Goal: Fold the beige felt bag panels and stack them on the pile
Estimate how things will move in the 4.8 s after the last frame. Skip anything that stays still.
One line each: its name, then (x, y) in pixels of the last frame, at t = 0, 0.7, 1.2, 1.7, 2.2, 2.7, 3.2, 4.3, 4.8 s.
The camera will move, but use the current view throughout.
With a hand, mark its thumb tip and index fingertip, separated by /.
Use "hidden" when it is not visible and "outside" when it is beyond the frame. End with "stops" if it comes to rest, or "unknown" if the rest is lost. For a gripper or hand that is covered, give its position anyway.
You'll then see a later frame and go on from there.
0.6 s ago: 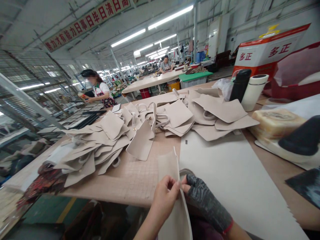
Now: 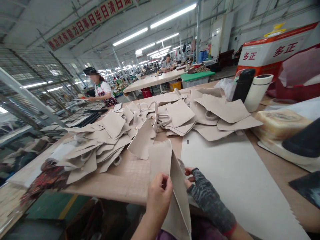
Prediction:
beige felt bag panel: (171, 190) (167, 194) (175, 199) (180, 200) (186, 196) (190, 209) (184, 209) (194, 210) (189, 213)
left hand: (169, 179)/(170, 185) (168, 178)/(169, 185) (157, 170)/(160, 163) (156, 170)/(160, 168) (156, 180)/(166, 179) (176, 185)/(181, 185) (164, 181)/(168, 186) (185, 186)/(187, 188) (189, 182)/(190, 185)
right hand: (185, 178)/(185, 173) (177, 188)/(176, 177) unknown

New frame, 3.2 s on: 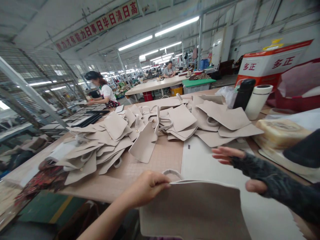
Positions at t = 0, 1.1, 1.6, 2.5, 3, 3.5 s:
beige felt bag panel: (193, 211) (200, 213) (194, 215) (193, 218) hidden hidden
beige felt bag panel: (157, 122) (157, 122) (157, 122) (157, 122) (154, 124) (169, 160)
left hand: (168, 184)/(171, 189) (190, 191)/(191, 193) (193, 187)/(194, 190) (184, 204)/(188, 206) (160, 137)/(156, 130) (178, 182)/(183, 174)
right hand: (247, 190)/(225, 152) (205, 174)/(205, 181) (211, 181)/(202, 179) (223, 209)/(217, 200) unknown

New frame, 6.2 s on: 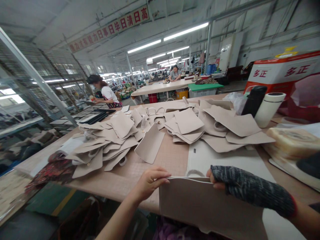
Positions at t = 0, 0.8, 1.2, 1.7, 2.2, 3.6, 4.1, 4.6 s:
beige felt bag panel: (207, 207) (213, 212) (201, 201) (209, 202) (209, 205) (201, 221) hidden hidden
beige felt bag panel: (150, 144) (150, 144) (150, 144) (150, 144) (150, 144) (150, 144) (151, 144) (159, 152)
left hand: (171, 180)/(173, 177) (189, 189)/(193, 187) (178, 181)/(179, 184) (187, 186)/(192, 185) (194, 187)/(197, 190) (191, 193)/(189, 197) (154, 144)/(152, 137) (148, 152)/(149, 154)
right hand: (214, 182)/(215, 183) (208, 186)/(207, 191) (225, 185)/(211, 156) (215, 176)/(208, 173) (214, 176)/(207, 173) unknown

